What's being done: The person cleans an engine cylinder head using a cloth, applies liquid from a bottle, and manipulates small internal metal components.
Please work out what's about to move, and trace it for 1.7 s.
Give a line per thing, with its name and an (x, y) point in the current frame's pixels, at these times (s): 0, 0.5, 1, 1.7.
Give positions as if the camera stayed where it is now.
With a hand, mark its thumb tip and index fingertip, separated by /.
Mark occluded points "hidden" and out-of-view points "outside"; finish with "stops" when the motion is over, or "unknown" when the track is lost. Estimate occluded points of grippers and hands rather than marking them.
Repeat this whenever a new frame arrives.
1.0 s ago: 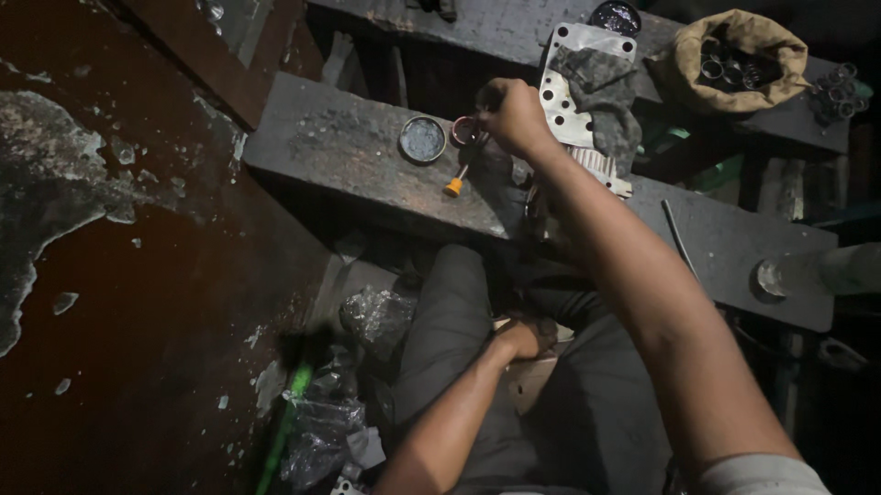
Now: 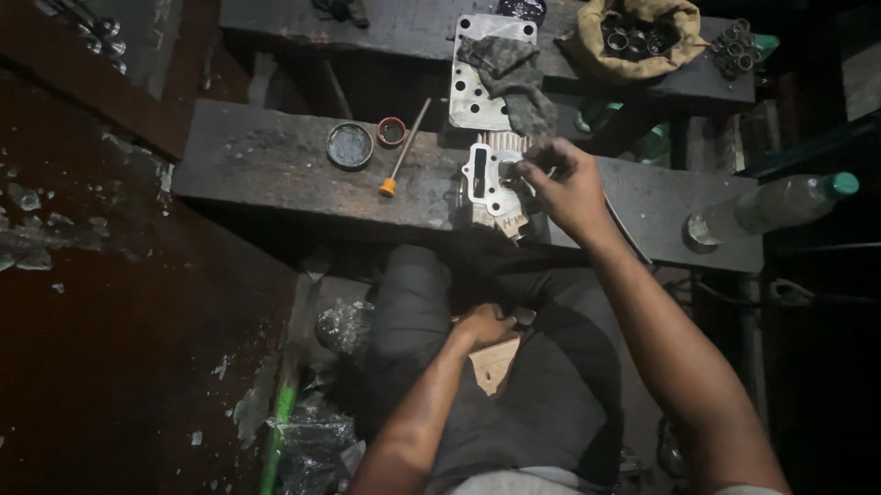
dirty grey cloth: (513, 80) (513, 80) (498, 74) (552, 198)
left hand: (513, 320)/(500, 319) (460, 222)/(454, 216) (472, 159)/(445, 151) (432, 193)/(414, 186)
right hand: (522, 169)/(528, 164) (530, 207)/(507, 181) (522, 98)/(528, 81) (572, 237)/(584, 205)

